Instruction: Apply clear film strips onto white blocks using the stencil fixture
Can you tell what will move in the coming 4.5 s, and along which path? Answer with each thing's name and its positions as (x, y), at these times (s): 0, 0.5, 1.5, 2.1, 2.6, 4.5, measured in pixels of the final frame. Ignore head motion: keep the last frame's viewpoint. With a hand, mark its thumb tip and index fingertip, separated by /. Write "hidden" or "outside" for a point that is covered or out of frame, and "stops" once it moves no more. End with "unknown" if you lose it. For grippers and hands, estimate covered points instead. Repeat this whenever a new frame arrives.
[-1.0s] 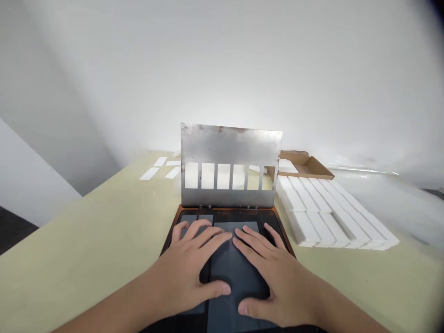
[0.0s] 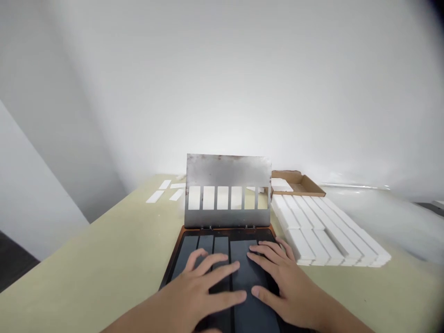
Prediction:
long clear film strip: (183, 268) (183, 268) (183, 268) (183, 268) (183, 268) (188, 257)
long clear film strip: (221, 275) (221, 272) (221, 272) (221, 272) (220, 270) (223, 262)
long clear film strip: (258, 279) (261, 281) (261, 272) (259, 270) stops
left hand: outside/(247, 294) outside/(252, 313) (224, 319)/(249, 312) (222, 312)/(242, 294) (223, 314)/(239, 284) (222, 299)/(226, 261)
right hand: (256, 293)/(247, 258) (260, 317)/(248, 254) (263, 312)/(250, 251) (259, 285)/(250, 256) (261, 271)/(253, 256) (263, 278)/(256, 252)

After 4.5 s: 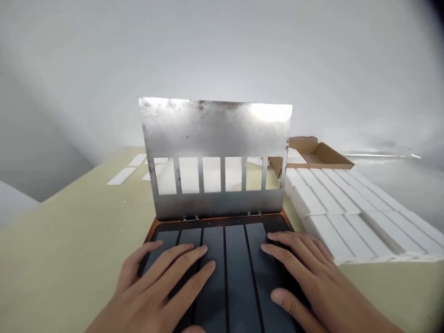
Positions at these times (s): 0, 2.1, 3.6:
hinged metal stencil plate: (218, 161) (223, 169) (210, 291)
long clear film strip: (153, 273) (157, 291) hidden
long clear film strip: (182, 275) (186, 287) hidden
long clear film strip: (268, 274) (266, 285) hidden
right hand: (274, 291)/(261, 251) (229, 126)/(234, 111) unknown

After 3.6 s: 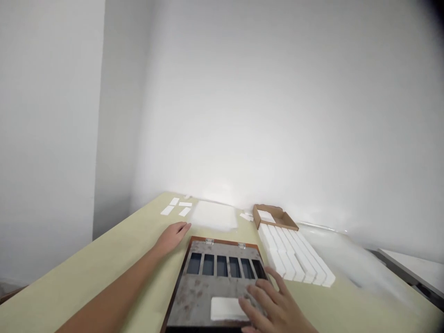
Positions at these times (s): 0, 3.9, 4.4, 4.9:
hinged metal stencil plate: (219, 282) (227, 274) stops

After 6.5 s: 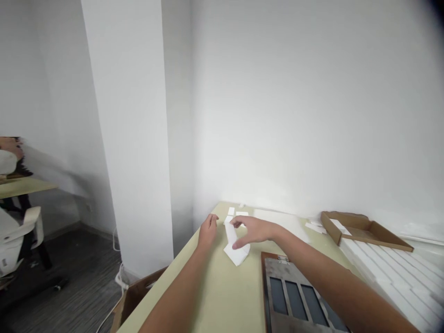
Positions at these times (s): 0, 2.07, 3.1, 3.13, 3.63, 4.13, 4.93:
white rectangular block: hidden hidden hidden hidden (347, 297) (359, 299) (363, 303)
right hand: (231, 252)/(228, 231) outside/(305, 280) outside/(323, 282) outside/(323, 281) outside/(332, 278) (368, 331)/(340, 280) (332, 264)/(318, 242)

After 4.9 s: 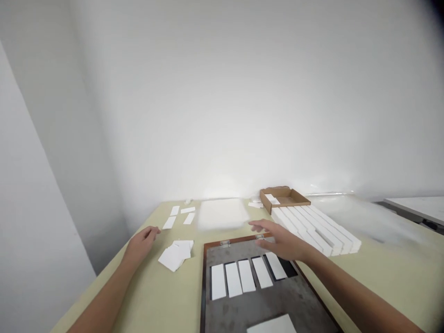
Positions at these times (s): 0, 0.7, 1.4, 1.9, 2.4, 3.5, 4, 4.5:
white rectangular block: (219, 281) (220, 278) (220, 271) (219, 272) (222, 272) (229, 259) stops
left hand: (161, 231)/(157, 230) (220, 301)/(227, 264) (223, 299)/(226, 267) (216, 298)/(220, 258) (209, 304)/(223, 263) (235, 307)/(238, 263) (232, 297)/(239, 267) (232, 291)/(237, 265)
right hand: (256, 242)/(248, 225) (265, 272)/(258, 255) unknown

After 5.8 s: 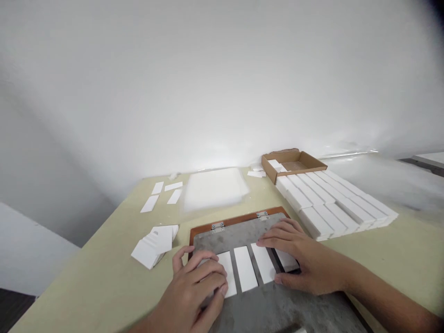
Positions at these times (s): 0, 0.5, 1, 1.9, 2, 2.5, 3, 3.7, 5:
white rectangular block: (286, 256) (284, 251) (282, 251) (281, 254) (281, 254) (281, 254) (281, 255) (281, 255) (278, 249)
left hand: (218, 285)/(226, 292) (224, 295)/(244, 281) (224, 300)/(249, 286) (222, 291)/(237, 288) (222, 289)/(236, 289) (222, 288)/(234, 289) (223, 289)/(235, 295) (226, 292)/(234, 298) (224, 288)/(236, 282)
right hand: (280, 281)/(258, 249) (285, 269)/(263, 237) (298, 274)/(274, 233) (294, 279)/(272, 238) (294, 278)/(272, 239) (287, 268)/(273, 237) (282, 263)/(275, 246) (283, 265)/(273, 247) (274, 330)/(265, 313)

